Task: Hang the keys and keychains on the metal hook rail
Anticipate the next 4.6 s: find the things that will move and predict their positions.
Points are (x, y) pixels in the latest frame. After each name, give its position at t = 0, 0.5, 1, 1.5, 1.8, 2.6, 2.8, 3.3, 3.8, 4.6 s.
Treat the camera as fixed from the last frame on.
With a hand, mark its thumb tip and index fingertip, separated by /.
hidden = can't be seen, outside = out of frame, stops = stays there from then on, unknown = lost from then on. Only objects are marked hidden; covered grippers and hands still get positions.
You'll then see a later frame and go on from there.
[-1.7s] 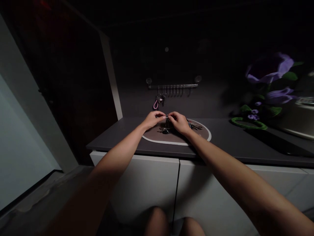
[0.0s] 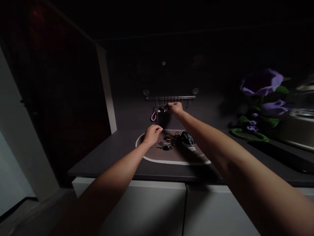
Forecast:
keys with brown pendant: (169, 138) (169, 138) (169, 138) (169, 138) (169, 138) (169, 138) (169, 138) (165, 135) (167, 131) (170, 132)
left hand: (161, 129)/(163, 130) (160, 129)/(162, 130) (161, 129)/(162, 130) (162, 129)/(164, 130) (166, 130)/(167, 129) (168, 136)/(167, 136) (167, 133)/(167, 134) (162, 123)/(162, 124) (157, 117)/(159, 118) (158, 120)/(160, 121)

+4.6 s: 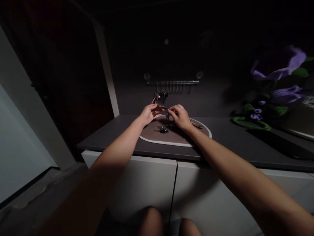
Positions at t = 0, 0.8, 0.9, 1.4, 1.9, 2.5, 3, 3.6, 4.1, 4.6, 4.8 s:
keys with brown pendant: (168, 116) (170, 119) (169, 119) (165, 115) (167, 112) (172, 98) (169, 98) (168, 99) stops
left hand: (158, 105)/(160, 105) (169, 113)/(169, 112) (169, 113)/(169, 113) (165, 108)/(164, 108) (167, 108)/(166, 108) (163, 108)/(164, 109) (163, 108)/(164, 109) (162, 108)/(163, 109) (164, 111)/(164, 111) (171, 119)/(174, 117) (171, 122)/(174, 120)
right hand: (169, 111)/(168, 111) (169, 110)/(169, 110) (169, 110)/(169, 110) (168, 110)/(168, 110) (170, 107)/(170, 109) (173, 90)/(175, 93) (172, 88)/(172, 90) (173, 92)/(173, 94) (174, 95)/(174, 96) (180, 108)/(178, 106) (181, 114)/(178, 111)

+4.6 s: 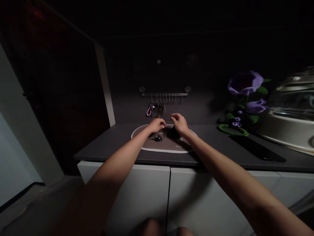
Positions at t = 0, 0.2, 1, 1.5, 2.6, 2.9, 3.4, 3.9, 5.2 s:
small silver key bunch: (164, 132) (164, 132) (163, 133) (159, 128) (164, 126) (166, 123) (168, 109) (165, 104) (164, 109)
left hand: (164, 128)/(166, 126) (164, 130)/(167, 128) (162, 130)/(162, 130) (161, 123)/(161, 122) (164, 121)/(162, 120) (164, 120)/(163, 119) (161, 119)/(161, 119) stops
right hand: (171, 118)/(170, 115) (172, 123)/(170, 120) (172, 125)/(168, 124) (168, 126)/(165, 124) (165, 122)/(165, 123) (169, 119)/(168, 121) (171, 105)/(171, 106) (168, 99)/(167, 100) (171, 108)/(171, 105)

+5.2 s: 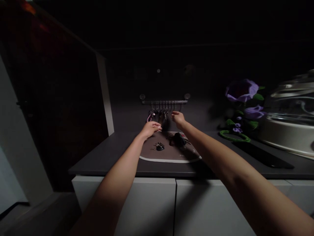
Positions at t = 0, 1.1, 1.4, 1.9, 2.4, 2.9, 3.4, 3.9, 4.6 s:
keys with round black fob: (159, 147) (158, 146) (157, 145) (157, 140) (159, 135) (161, 135) (163, 134) (168, 133) (171, 116)
left hand: (162, 127)/(161, 126) (157, 144)/(157, 142) (160, 139)/(158, 138) (159, 129)/(158, 130) (159, 127)/(158, 126) (161, 127)/(160, 126) (160, 126)/(159, 125) (165, 130)/(165, 130) (164, 130)/(164, 131)
right hand: (171, 115)/(171, 112) (171, 134)/(168, 133) (171, 134)/(168, 132) (170, 132)/(166, 128) (161, 134)/(162, 132) (161, 135)/(161, 133) (165, 130)/(164, 130) (169, 125)/(169, 126) (171, 111)/(173, 111)

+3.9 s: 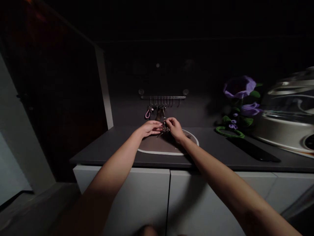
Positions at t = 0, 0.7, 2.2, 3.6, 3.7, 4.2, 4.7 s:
keys with round black fob: (165, 127) (169, 111) stops
left hand: (162, 125)/(162, 124) (162, 124)/(161, 126) (160, 125)/(161, 126) (167, 130)/(168, 131) (166, 130)/(167, 131) (167, 127)/(167, 128) (164, 118)/(165, 120)
right hand: (166, 120)/(166, 121) (169, 106)/(170, 107) (169, 108)/(169, 109) (174, 124)/(172, 121) stops

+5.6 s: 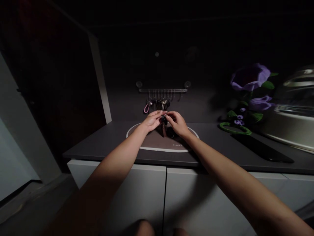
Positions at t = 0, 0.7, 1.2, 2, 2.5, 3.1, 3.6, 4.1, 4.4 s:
black key with brown strap: (164, 122) (167, 119) (172, 108) stops
left hand: (163, 112)/(164, 112) (166, 113)/(165, 111) (163, 112)/(162, 111) (162, 113)/(161, 113) (162, 113)/(161, 113) (162, 114)/(161, 114) (170, 123)/(170, 121) (172, 130)/(176, 129) (169, 131)/(175, 128)
right hand: (167, 116)/(166, 115) (169, 112)/(169, 113) (174, 98)/(174, 101) (173, 97)/(173, 98) (173, 99)/(172, 99) (174, 100)/(174, 102) (179, 110)/(179, 109) (182, 120)/(180, 119) (182, 121)/(180, 120)

